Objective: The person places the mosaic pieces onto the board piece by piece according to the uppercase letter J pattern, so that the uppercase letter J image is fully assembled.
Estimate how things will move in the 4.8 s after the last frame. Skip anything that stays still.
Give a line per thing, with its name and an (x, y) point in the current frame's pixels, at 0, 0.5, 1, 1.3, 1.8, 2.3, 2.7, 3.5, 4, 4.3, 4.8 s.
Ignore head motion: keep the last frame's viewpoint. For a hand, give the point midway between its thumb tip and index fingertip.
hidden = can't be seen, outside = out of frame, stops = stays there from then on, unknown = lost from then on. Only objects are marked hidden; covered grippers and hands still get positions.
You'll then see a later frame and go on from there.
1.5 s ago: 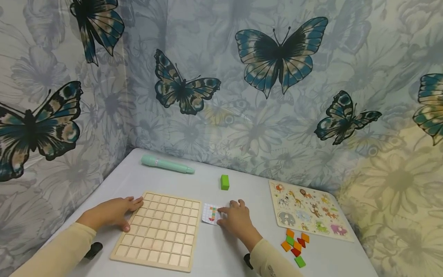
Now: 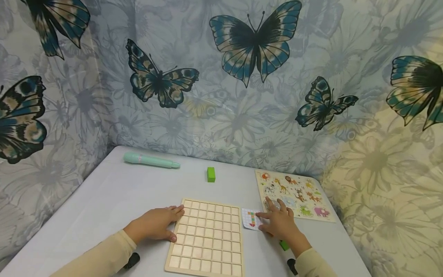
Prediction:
orange square tile: (290, 222) (290, 222) (290, 222) (290, 221) (289, 222) (290, 222) (257, 210) (205, 213) stops
right hand: (264, 222) (279, 209) (302, 224) (300, 225) (300, 227) (300, 225) (265, 214) (211, 215) (239, 204) (281, 219) (285, 228)

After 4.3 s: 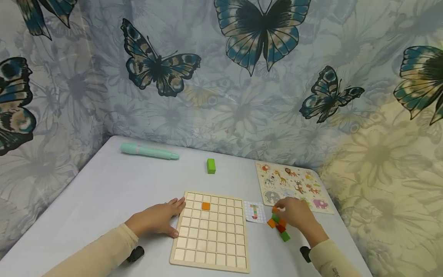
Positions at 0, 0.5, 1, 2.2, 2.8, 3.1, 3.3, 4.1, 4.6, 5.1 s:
green square tile: (276, 218) (276, 218) (277, 217) (214, 207) stops
orange square tile: (275, 210) (275, 210) (275, 210) (275, 210) (275, 210) (275, 210) (275, 211) (239, 209) (224, 208) (222, 207)
right hand: (282, 212) (286, 221) (287, 223) (223, 208) (258, 206) (284, 213) (284, 216) (247, 211) (232, 210) (235, 211)

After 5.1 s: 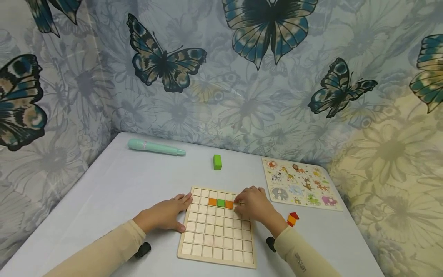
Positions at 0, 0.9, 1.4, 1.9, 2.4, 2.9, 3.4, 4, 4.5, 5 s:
orange square tile: (291, 219) (291, 219) (291, 220) (290, 220) (283, 216) (222, 212) stops
right hand: (242, 208) (299, 224) (301, 225) (301, 226) (290, 221) (233, 215) (226, 214) (226, 214) (232, 211) (291, 220)

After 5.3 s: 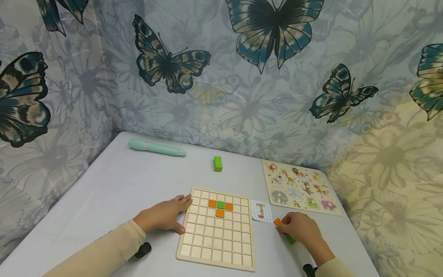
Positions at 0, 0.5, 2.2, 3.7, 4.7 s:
green square tile: (291, 239) (291, 239) hidden (220, 222) (220, 222)

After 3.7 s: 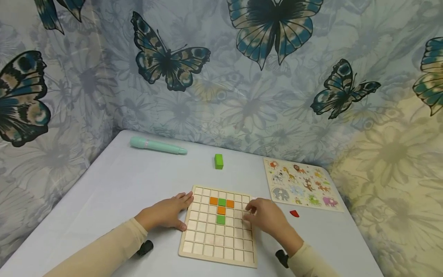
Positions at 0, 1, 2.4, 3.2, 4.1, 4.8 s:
orange square tile: hidden (273, 215) (221, 230) stops
right hand: (252, 217) (279, 222) (231, 233) (294, 229) (293, 230) (280, 228)

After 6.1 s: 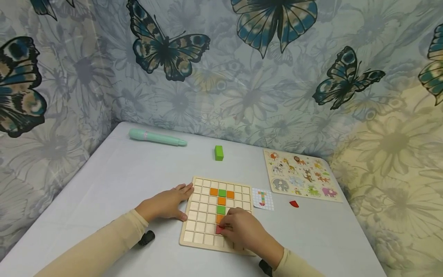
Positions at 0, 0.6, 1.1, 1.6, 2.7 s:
right hand: (226, 232) (227, 229) (302, 205) (303, 211) unknown

